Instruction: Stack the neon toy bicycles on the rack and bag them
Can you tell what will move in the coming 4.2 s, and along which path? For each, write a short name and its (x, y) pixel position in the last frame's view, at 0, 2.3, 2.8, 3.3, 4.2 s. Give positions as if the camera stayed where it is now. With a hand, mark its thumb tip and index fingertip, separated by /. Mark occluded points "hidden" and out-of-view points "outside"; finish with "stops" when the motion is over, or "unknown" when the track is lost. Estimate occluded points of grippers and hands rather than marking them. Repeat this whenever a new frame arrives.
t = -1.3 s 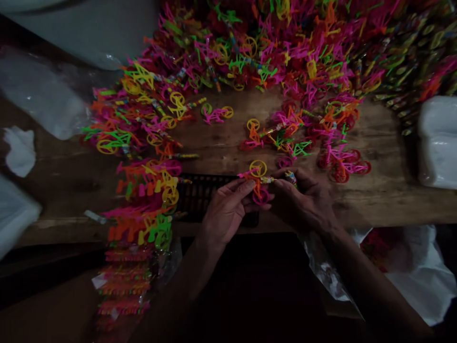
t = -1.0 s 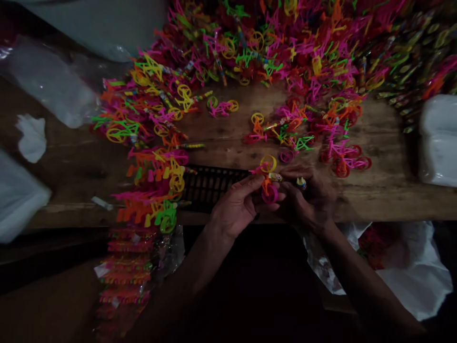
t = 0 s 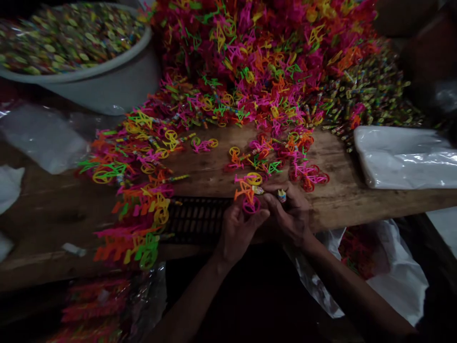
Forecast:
orange toy bicycle with yellow and magenta wheels: (248, 191) (249, 196) (220, 174) (227, 173) (218, 179)
green toy bicycle with yellow wheel and pink handlebar: (272, 167) hidden (254, 175) (257, 173) (252, 181)
left hand: (269, 207)/(264, 199) (258, 184)/(266, 172) (260, 175)/(260, 173) (264, 180)/(260, 180) (256, 179)/(252, 180)
right hand: (264, 197)/(259, 196) (263, 159)/(272, 168) (267, 157)/(269, 181) (257, 180)/(260, 181) (264, 182)/(263, 181)

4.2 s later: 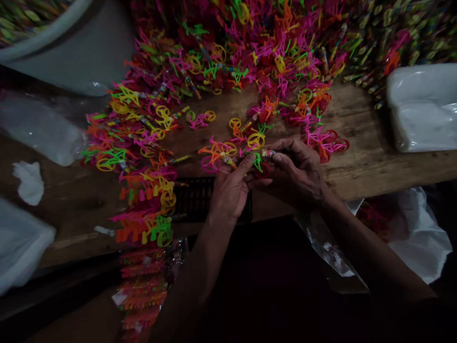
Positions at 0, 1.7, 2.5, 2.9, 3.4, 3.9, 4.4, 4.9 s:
orange toy bicycle with yellow and magenta wheels: (218, 154) (188, 190) (137, 182) (127, 192) outside (16, 185) (8, 188) (15, 192)
green toy bicycle with yellow wheel and pink handlebar: (257, 154) (219, 164) (188, 156) (195, 159) (50, 140) (77, 152) (71, 154) (74, 156)
pink toy bicycle with orange handlebar: hidden hidden hidden (273, 158) (257, 170) (171, 187) (178, 222) (172, 229)
left hand: (261, 151)/(257, 153) (231, 174)/(234, 166) (194, 164)/(213, 169) (197, 175)/(207, 179) (62, 157)/(62, 164) (85, 163)/(87, 171) (80, 165)/(86, 171) (89, 166)/(87, 174)
right hand: (270, 154)/(269, 154) (247, 172)/(225, 166) (264, 112)/(266, 110) (288, 163)/(285, 158) (257, 181)/(255, 178) (184, 187)/(180, 187) (192, 216)/(188, 220) (190, 219)/(184, 221)

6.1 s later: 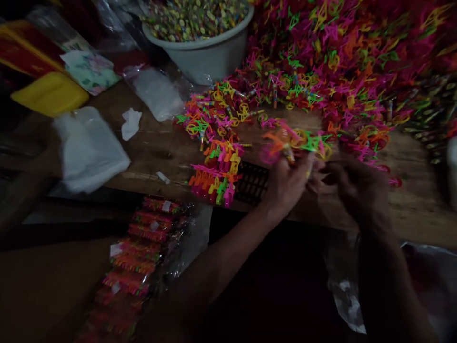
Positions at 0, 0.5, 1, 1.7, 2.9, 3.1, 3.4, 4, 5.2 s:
orange toy bicycle with yellow and magenta wheels: (280, 145) (298, 145) (313, 146) (313, 146) (313, 146) (313, 146) (313, 153) (310, 149) (252, 150)
green toy bicycle with yellow wheel and pink handlebar: (313, 144) (325, 153) (336, 161) stops
pink toy bicycle with orange handlebar: (229, 191) (229, 191) (229, 191) (231, 182) (237, 183) stops
right hand: (326, 168)/(320, 172) (364, 168)/(358, 165) (250, 185)/(246, 182) (234, 172)/(240, 175) (323, 158)/(321, 163) (327, 160)/(324, 163) (327, 165)/(322, 164) (316, 160)/(314, 165) (251, 156)/(243, 154)

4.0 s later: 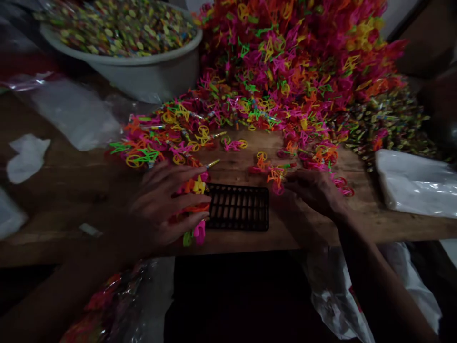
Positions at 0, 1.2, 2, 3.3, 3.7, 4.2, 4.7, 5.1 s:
orange toy bicycle with yellow and magenta wheels: (276, 176) (215, 182) (206, 191) hidden (206, 186) stops
green toy bicycle with yellow wheel and pink handlebar: (299, 179) (299, 179) (299, 179) (299, 179) (299, 179) (294, 178) (243, 223) (220, 222)
left hand: (200, 206)/(208, 202) (204, 208)/(205, 204) (202, 209)/(199, 195) (211, 174)/(216, 163) (211, 175)/(211, 152) (211, 172)/(210, 169) (208, 190)/(207, 161) (203, 190)/(209, 164)
right hand: (283, 185)/(281, 188) (215, 187)/(205, 186) (210, 192)/(207, 194) unknown

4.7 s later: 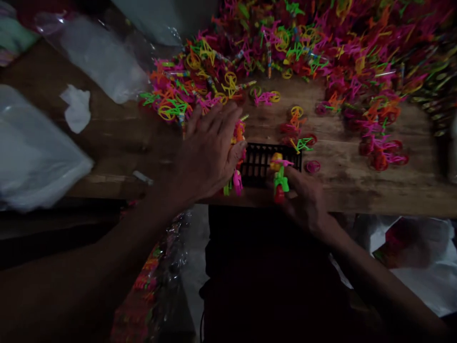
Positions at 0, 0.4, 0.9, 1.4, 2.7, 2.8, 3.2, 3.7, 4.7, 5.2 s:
green toy bicycle with yellow wheel and pink handlebar: (279, 177) (253, 175) (250, 177) (246, 178) stops
orange toy bicycle with lime wheel: hidden hidden hidden hidden (282, 169) (282, 169) (293, 164) (272, 154) (247, 132) hidden
left hand: (245, 139)/(242, 107) (241, 138)/(244, 112) (253, 169)/(254, 158) (250, 159)/(248, 158) (249, 159)/(251, 152) (252, 159)/(255, 147) (247, 131)/(250, 116) (242, 132)/(254, 125) (254, 130)/(250, 130) (249, 134)/(250, 138)
right hand: (279, 186)/(272, 179) (254, 181)/(249, 185) (249, 183)/(243, 182) (285, 166)/(274, 158) (299, 179)/(296, 175) (299, 178)/(295, 176) (300, 173)/(299, 174) (272, 159)/(263, 159) (251, 147)/(244, 148) (288, 99)/(283, 106)

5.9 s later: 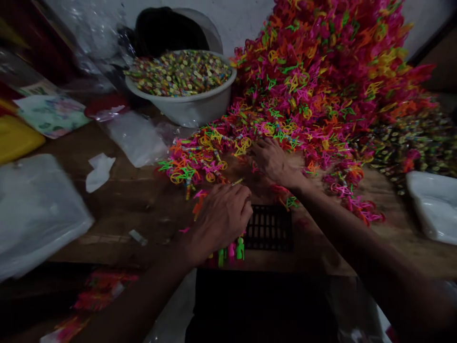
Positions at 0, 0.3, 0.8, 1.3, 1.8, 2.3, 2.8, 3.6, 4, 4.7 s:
yellow toy bicycle: (243, 147) (291, 196) (263, 242) (250, 247) (250, 255) stops
pink toy bicycle with yellow wheel: hidden hidden hidden hidden hidden hidden (248, 161) (281, 209) (257, 201) (253, 209)
left hand: (245, 201)/(246, 205) (248, 198)/(251, 190) (246, 210)/(253, 190) (248, 213)/(255, 193) (252, 223)/(254, 196) (265, 237)/(258, 208) (260, 231)/(255, 204) (254, 211)/(256, 196) (245, 204)/(249, 197) (251, 202)/(254, 198)
right hand: (257, 160)/(251, 158) (276, 209)/(277, 206) (262, 247)/(255, 243) (253, 248)/(245, 246) (262, 246)/(251, 245) (219, 170)/(222, 170) (254, 164)/(254, 168) (272, 221)/(273, 217) (254, 211)/(248, 209) (256, 214)/(249, 213)

